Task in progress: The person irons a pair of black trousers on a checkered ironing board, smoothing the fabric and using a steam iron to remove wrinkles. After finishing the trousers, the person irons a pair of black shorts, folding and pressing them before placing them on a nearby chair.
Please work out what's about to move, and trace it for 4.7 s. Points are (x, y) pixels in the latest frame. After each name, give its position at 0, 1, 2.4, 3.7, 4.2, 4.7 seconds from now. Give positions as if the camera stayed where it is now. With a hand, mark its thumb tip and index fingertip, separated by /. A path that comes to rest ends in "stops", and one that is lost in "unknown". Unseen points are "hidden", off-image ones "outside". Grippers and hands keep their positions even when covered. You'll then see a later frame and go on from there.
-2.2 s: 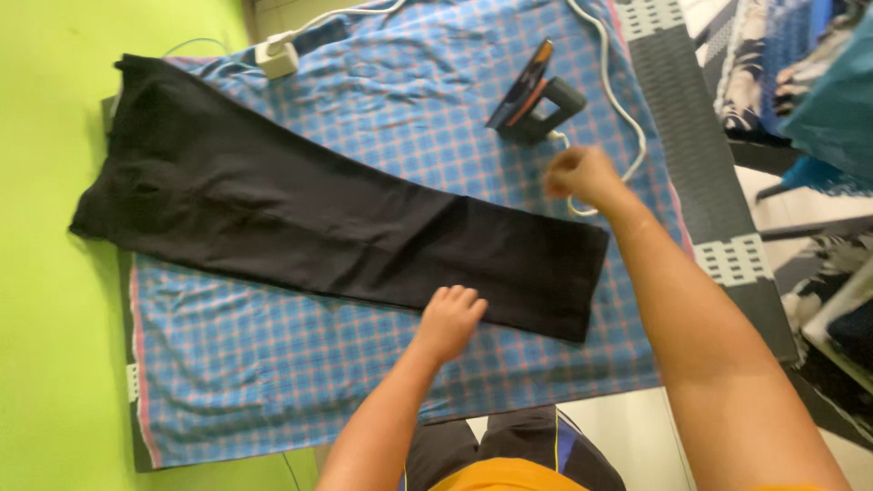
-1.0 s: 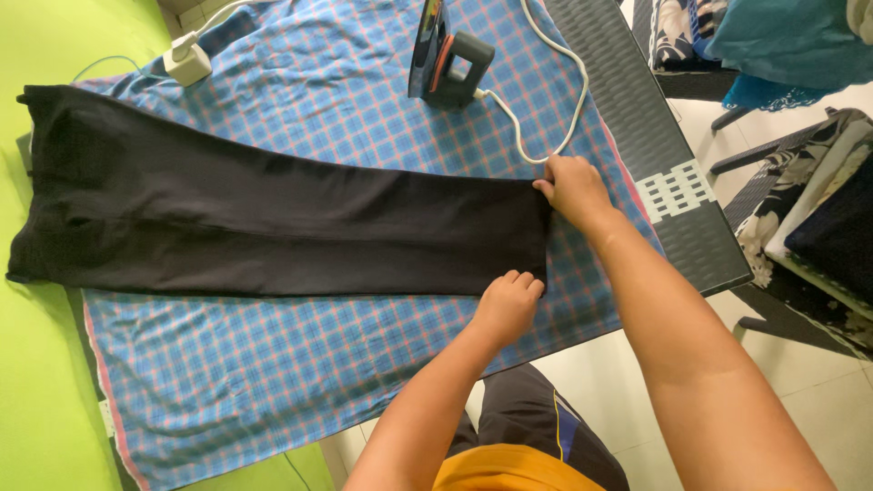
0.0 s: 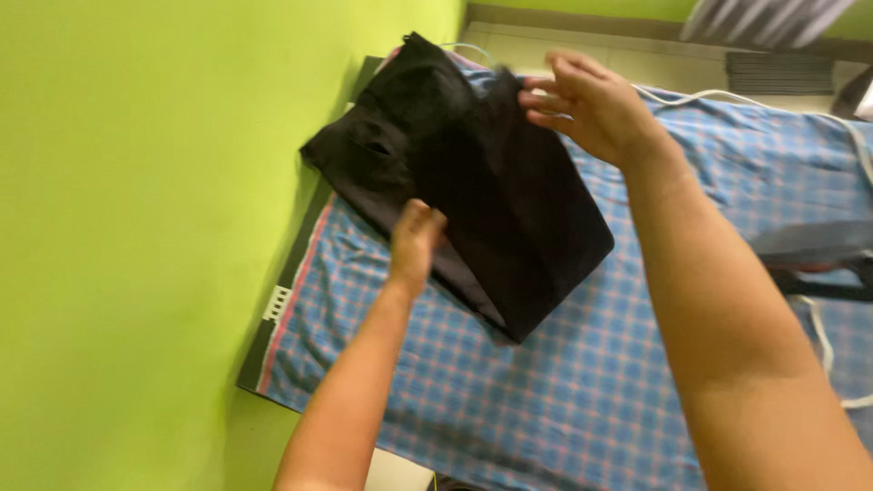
black trousers: (471, 191) (441, 159) (557, 236) (523, 225) (523, 219) (526, 218)
green and dark grey iron: (818, 259) (818, 259) (818, 259) (818, 259) (768, 185) (646, 251)
left hand: (436, 214)/(431, 208) (478, 277)/(477, 275) (462, 237)/(453, 234) (553, 296)/(529, 266) (552, 337)/(554, 339) (592, 352)/(589, 358)
right hand: (559, 76)/(547, 76) (569, 163)/(575, 165) (511, 172)/(512, 149) (732, 276)/(749, 275) (734, 200)/(754, 193) (601, 242)/(624, 233)

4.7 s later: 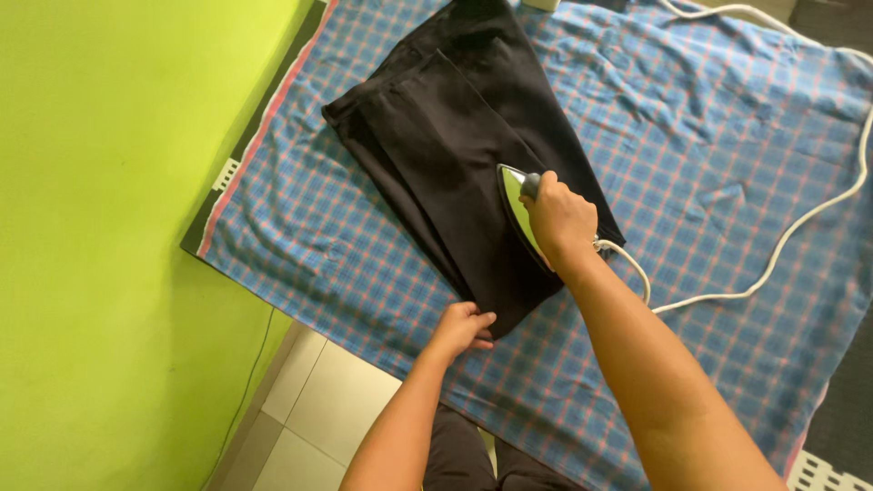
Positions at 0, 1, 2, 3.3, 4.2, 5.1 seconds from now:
black trousers: (464, 157) (480, 165) (469, 186) (467, 165) (451, 178) (451, 158)
green and dark grey iron: (539, 215) (467, 240) (449, 128) (387, 161) (523, 123) (704, 229)
left hand: (493, 312)/(491, 317) (489, 338)/(493, 331) (395, 158)/(395, 167) (352, 117)/(348, 125) (340, 115)/(334, 119) (487, 287)/(478, 280)
right hand: (519, 199)/(546, 194) (448, 222)/(472, 216) (433, 108)/(464, 97) (356, 151)/(376, 145) (506, 85)/(539, 83) (644, 205)/(656, 187)

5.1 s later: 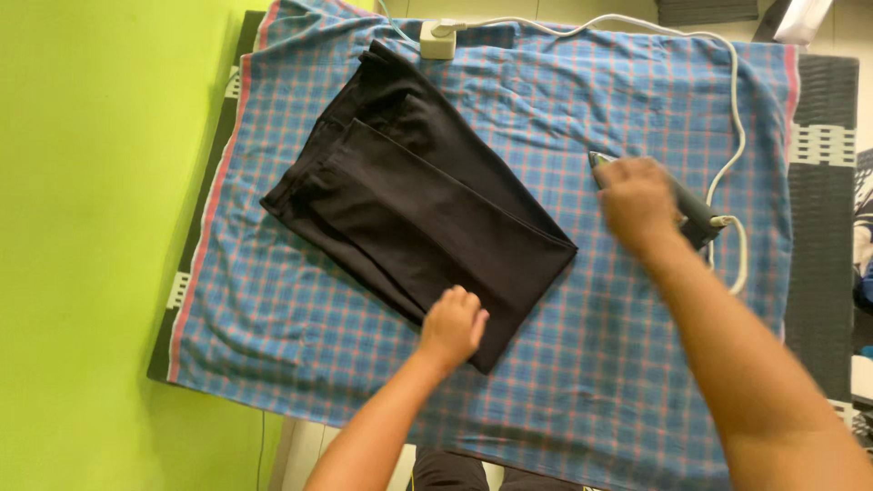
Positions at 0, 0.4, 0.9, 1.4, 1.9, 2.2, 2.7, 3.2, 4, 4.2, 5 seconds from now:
black trousers: (416, 205) (421, 194) (421, 201) (428, 209) (430, 223) (366, 188) (405, 168) (401, 180) (381, 209) (388, 232) (395, 211)
green and dark grey iron: (662, 202) (659, 200) (659, 200) (659, 200) (659, 200) (659, 200) (659, 200) (659, 200) (659, 200) (659, 200) (534, 216)
left hand: (486, 313)/(475, 308) (509, 346)/(489, 330) (488, 330)/(479, 341) (507, 357)/(476, 333) (481, 370)/(479, 355) (356, 283)/(360, 277) (309, 199)/(303, 199) (339, 181)/(330, 179) (328, 250)/(317, 260) (355, 287)/(338, 297) (360, 287)/(359, 294)
right hand: (602, 196)/(606, 178) (558, 240)/(568, 230) (564, 234)/(571, 229) (571, 242)/(581, 236) (592, 233)/(608, 239) (468, 131)/(464, 142) (378, 95)/(383, 83) (437, 136)/(448, 115) (435, 243)/(456, 237) (471, 268)/(490, 258) (522, 210)/(534, 191)

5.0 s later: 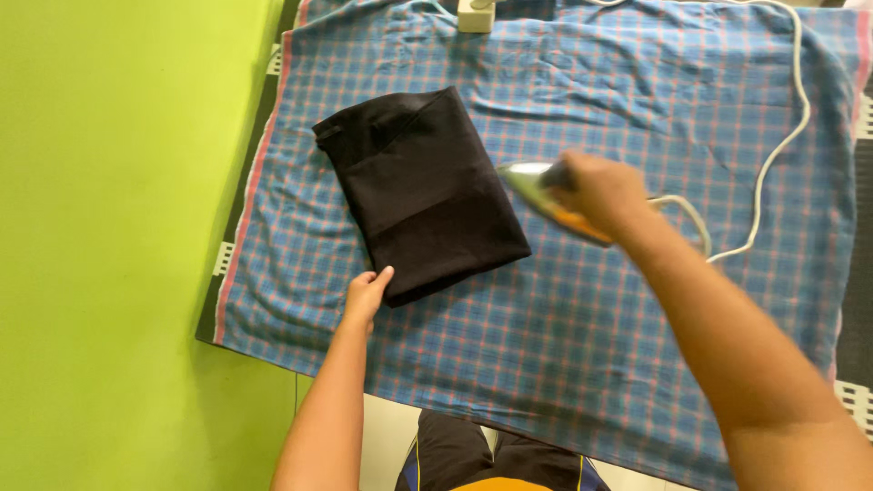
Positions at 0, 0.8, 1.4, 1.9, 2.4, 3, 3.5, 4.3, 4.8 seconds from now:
black trousers: (423, 195) (404, 196) (426, 207) (426, 206) (419, 195) (415, 183) (408, 197) (392, 210) (384, 210)
green and dark grey iron: (566, 198) (475, 254) (428, 183) (410, 168) (412, 156) (450, 102) (506, 122) (382, 302) (463, 199)
left hand: (390, 270)/(388, 277) (414, 298)/(407, 303) (413, 253)/(405, 255) (403, 245)/(398, 251) (398, 243)/(392, 247) (392, 244)/(387, 249) (387, 244)/(380, 247) (357, 240)/(362, 246) (380, 256)/(368, 256)
right hand: (553, 191)/(565, 172) (464, 274)/(467, 256) (414, 209)/(424, 185) (399, 189)/(408, 166) (404, 176)/(411, 152) (431, 109)/(450, 83) (476, 116)/(504, 97) (356, 311)/(369, 291) (451, 175)/(478, 168)

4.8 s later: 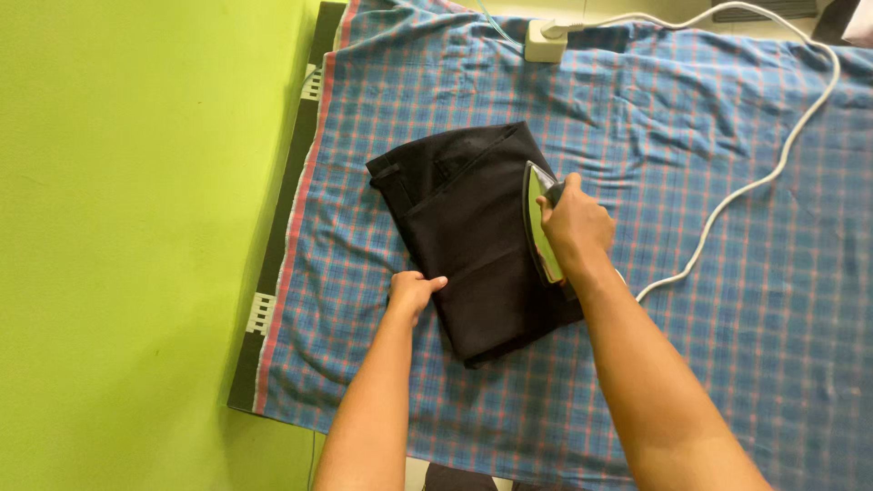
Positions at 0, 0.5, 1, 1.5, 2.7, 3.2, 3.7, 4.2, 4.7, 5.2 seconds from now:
black trousers: (477, 239) (491, 239) (478, 254) (362, 204) (456, 235) (455, 231) (456, 271) (456, 268) (454, 269) (439, 269)
green and dark grey iron: (552, 225) (570, 227) (629, 298) (647, 295) (386, 295) (371, 297) (413, 229) (459, 184) (456, 167) (489, 228)
left hand: (443, 282)/(426, 281) (441, 280)/(429, 283) (419, 249)/(407, 236) (429, 205)/(428, 186) (386, 291)/(389, 297) (374, 290)/(372, 293) (398, 247)/(393, 256) (397, 255)/(392, 256) (393, 256)/(389, 257) (385, 250)/(382, 251)
right hand: (539, 199)/(568, 192) (554, 199)/(583, 187) (615, 264)/(651, 258) (629, 255)/(665, 250) (386, 286)/(392, 265) (376, 277)/(385, 256) (412, 228)/(423, 206) (454, 178)/(470, 153) (442, 162)/(459, 137) (491, 221)/(507, 195)

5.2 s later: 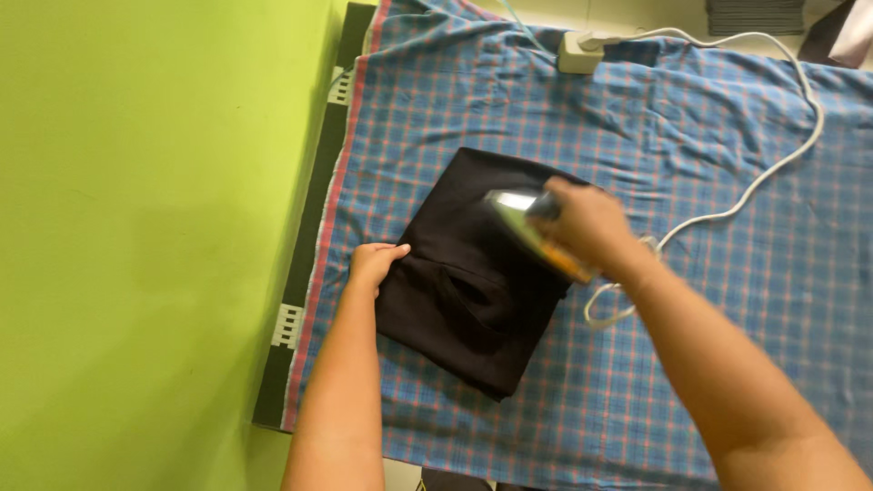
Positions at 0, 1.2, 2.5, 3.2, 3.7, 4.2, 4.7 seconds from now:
black trousers: (477, 270) (471, 279) (595, 241) (569, 245) (523, 248) (511, 236) outside
green and dark grey iron: (543, 232) (519, 276) outside (859, 171) stops
left hand: (406, 248)/(401, 249) (389, 251)/(377, 251) (555, 296)/(541, 267) (531, 313)/(522, 292) (523, 312)/(514, 295) (502, 257)/(497, 243) outside
right hand: (531, 224)/(546, 199) (503, 270)/(530, 247) (815, 183)/(833, 179) (760, 206)/(778, 205) (609, 266)/(609, 263) (616, 317)/(610, 312) outside/(783, 442)

